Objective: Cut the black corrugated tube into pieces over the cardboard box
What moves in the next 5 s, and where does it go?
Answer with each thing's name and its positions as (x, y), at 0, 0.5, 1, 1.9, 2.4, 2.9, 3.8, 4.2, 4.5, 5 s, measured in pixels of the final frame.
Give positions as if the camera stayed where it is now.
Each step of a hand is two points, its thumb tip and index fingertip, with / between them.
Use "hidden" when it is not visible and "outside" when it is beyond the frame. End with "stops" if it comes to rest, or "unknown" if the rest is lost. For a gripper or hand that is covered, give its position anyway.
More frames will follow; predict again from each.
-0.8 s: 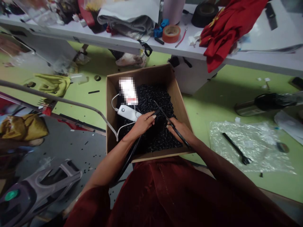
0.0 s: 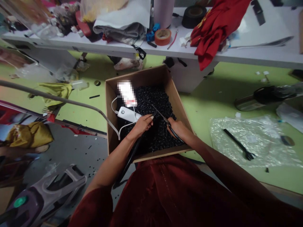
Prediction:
black corrugated tube: (137, 145) (137, 141) (138, 140) (138, 140) (139, 139) (139, 138) (137, 139) stops
left hand: (155, 117)/(155, 119) (153, 112)/(152, 111) (154, 113)/(154, 109) (156, 115)/(158, 113) (157, 116)/(158, 114) (153, 117)/(155, 117) (153, 113)/(153, 114) (155, 114)/(154, 116) (155, 116)/(157, 118) (155, 117)/(157, 120)
right hand: (168, 126)/(168, 124) (166, 125)/(166, 126) (163, 128)/(164, 121) (163, 127)/(163, 122) (167, 125)/(167, 124) (167, 123)/(166, 120) (163, 127)/(165, 118) (163, 128)/(165, 118) (164, 127)/(165, 120) (168, 126)/(167, 125)

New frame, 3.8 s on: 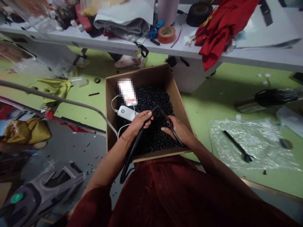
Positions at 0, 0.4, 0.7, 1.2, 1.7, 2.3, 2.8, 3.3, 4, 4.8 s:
left hand: (154, 113)/(154, 115) (155, 114)/(155, 117) (156, 116)/(157, 118) (156, 117)/(158, 120) (156, 117)/(157, 120) (152, 113)/(155, 112) (153, 112)/(155, 112) (155, 116)/(157, 115) (156, 119)/(155, 122) (154, 119)/(155, 119)
right hand: (164, 128)/(165, 118) (163, 128)/(165, 119) (164, 128)/(165, 120) (168, 127)/(167, 126) (167, 126)/(168, 124) (164, 125)/(166, 120) (164, 128)/(165, 123) (163, 129)/(164, 125) (167, 127)/(167, 127) (167, 124)/(167, 122)

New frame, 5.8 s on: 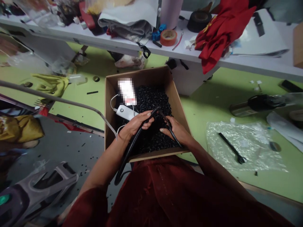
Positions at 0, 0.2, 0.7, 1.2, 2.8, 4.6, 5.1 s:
black corrugated tube: (134, 138) (134, 139) (134, 141) (135, 141) (161, 133) hidden hidden
large black-handled scissors: (168, 124) (167, 124) (169, 124) (168, 124) (173, 118) hidden hidden
left hand: (152, 115)/(155, 114) (153, 116)/(155, 116) (154, 117)/(156, 118) (154, 118)/(155, 119) (162, 136)/(157, 121) unknown
right hand: (162, 129)/(164, 118) (162, 129)/(164, 118) (165, 127)/(164, 123) (166, 126)/(167, 125) (162, 133)/(164, 121) unknown

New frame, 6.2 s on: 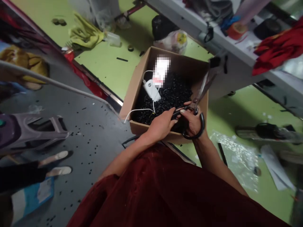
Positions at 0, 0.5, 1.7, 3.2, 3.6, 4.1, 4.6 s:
black corrugated tube: (174, 116) (178, 102) (179, 103) (188, 95) (179, 96) (183, 96) (184, 98)
large black-handled scissors: (196, 106) (192, 112) (187, 117) (195, 110) (193, 112) (190, 114) (190, 114)
left hand: (177, 121)/(177, 110) (177, 106)/(179, 104) (177, 106)/(180, 102) (186, 99)/(186, 100) (180, 98)/(179, 95) (183, 100)/(182, 95) (183, 102)/(182, 97)
right hand: (181, 111)/(185, 105) (182, 116)/(185, 106) (182, 119)/(181, 118) (194, 111)/(186, 108) (185, 115)/(189, 106) (183, 115)/(186, 107) (183, 115)/(186, 106)

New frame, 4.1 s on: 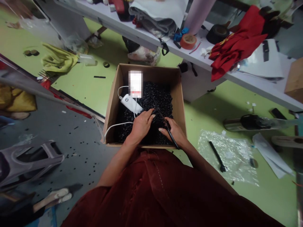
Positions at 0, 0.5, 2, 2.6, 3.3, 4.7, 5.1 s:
large black-handled scissors: (167, 125) (167, 125) (169, 118) (173, 118) (166, 125) (166, 123) (169, 120)
right hand: (159, 129)/(162, 118) (159, 128)/(162, 117) (165, 122)/(165, 123) (168, 121)/(167, 118) (160, 129)/(160, 119) (163, 126)/(163, 127) (164, 123)/(163, 121)

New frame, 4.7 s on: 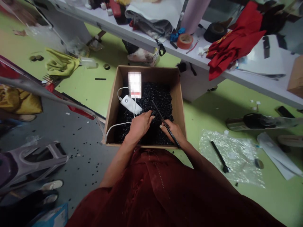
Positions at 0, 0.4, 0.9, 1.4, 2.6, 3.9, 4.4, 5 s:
black corrugated tube: (153, 112) (150, 112) (121, 155) (149, 113) (151, 115) (124, 153) (149, 114) (155, 116)
large black-handled scissors: (165, 123) (167, 120) (165, 119) (162, 124) (162, 125) (166, 119) (166, 127) (166, 130)
left hand: (153, 117)/(152, 112) (150, 117)/(150, 112) (144, 118)/(148, 113) (149, 116)/(152, 113) (151, 118)/(152, 117) (137, 124)/(141, 116) (148, 123)/(149, 112) (150, 125)/(151, 114)
right hand: (161, 126)/(162, 127) (162, 124)/(162, 121) (161, 126)/(161, 119) (157, 131)/(157, 120) (159, 129)/(159, 128) (163, 123)/(162, 122) (161, 133)/(161, 122) (160, 133)/(162, 125)

